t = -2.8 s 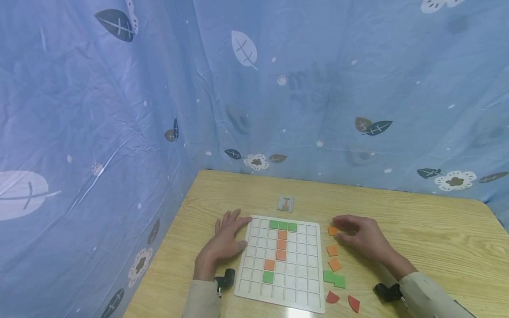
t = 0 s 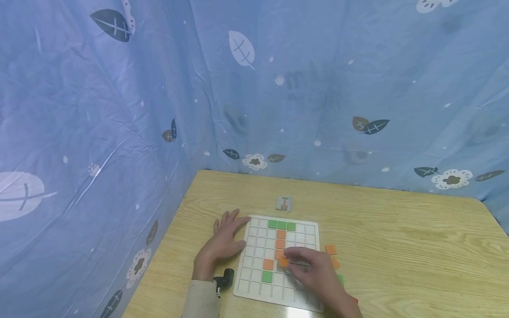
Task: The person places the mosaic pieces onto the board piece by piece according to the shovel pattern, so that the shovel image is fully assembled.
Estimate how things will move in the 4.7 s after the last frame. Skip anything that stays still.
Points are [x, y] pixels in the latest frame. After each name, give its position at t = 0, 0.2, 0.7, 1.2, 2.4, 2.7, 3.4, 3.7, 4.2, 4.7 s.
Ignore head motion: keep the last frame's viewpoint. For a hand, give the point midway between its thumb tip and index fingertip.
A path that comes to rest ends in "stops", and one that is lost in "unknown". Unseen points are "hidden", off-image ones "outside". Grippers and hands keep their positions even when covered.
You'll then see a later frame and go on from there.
right hand: [288, 263] [284, 266] [283, 267] [283, 267] [315, 267] [330, 264] [334, 263] [336, 264] [335, 264] [341, 262]

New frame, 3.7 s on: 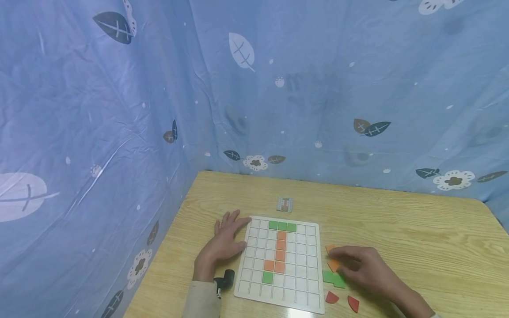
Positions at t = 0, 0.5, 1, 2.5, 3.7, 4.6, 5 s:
orange square tile: [333, 264] [332, 263] [337, 262] [311, 263] [291, 268] stops
right hand: [336, 265] [336, 265] [342, 264] [316, 266] [293, 270] [296, 268] [304, 267]

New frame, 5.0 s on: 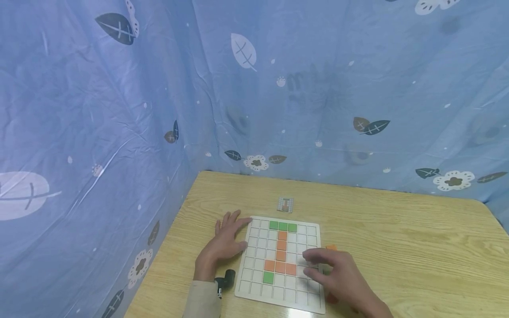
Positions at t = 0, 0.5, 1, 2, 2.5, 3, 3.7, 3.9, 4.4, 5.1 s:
orange square tile: [331, 247] [331, 247] [331, 247] [332, 250] [333, 250] [332, 249] [323, 263] [316, 268] [295, 278] [281, 279]
right hand: [305, 267] [323, 261] [334, 253] [334, 250] [334, 249] [335, 250] [326, 265] [319, 271] [298, 280] [283, 282]

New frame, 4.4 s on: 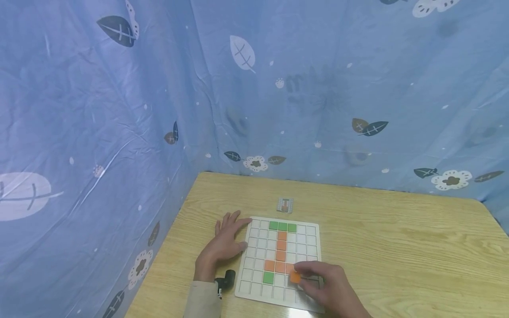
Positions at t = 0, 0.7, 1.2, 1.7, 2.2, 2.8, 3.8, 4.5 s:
orange square tile: [295, 277] [281, 279] stops
right hand: [298, 280] [283, 281] [281, 283] [298, 280] [324, 277] [337, 278] stops

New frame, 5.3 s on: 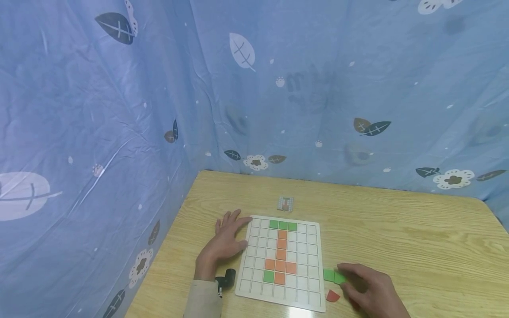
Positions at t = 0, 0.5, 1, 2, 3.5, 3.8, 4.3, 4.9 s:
green square tile: [340, 277] [339, 278] [332, 276] [285, 292] [279, 292] stops
right hand: [341, 280] [342, 280] [334, 279] [287, 295] [281, 296] [281, 295] [281, 294] [305, 283]

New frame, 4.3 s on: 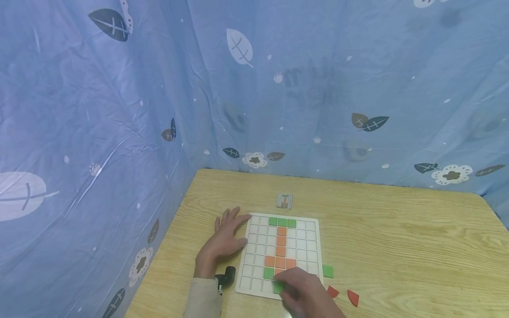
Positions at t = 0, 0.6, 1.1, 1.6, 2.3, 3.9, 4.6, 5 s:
green square tile: [328, 271] [328, 271] [328, 271] [328, 271] [328, 271] [316, 271] [297, 276] [292, 277]
right hand: [280, 290] [305, 280] [335, 271] [335, 267] [331, 274] [321, 275] [301, 279] [297, 280]

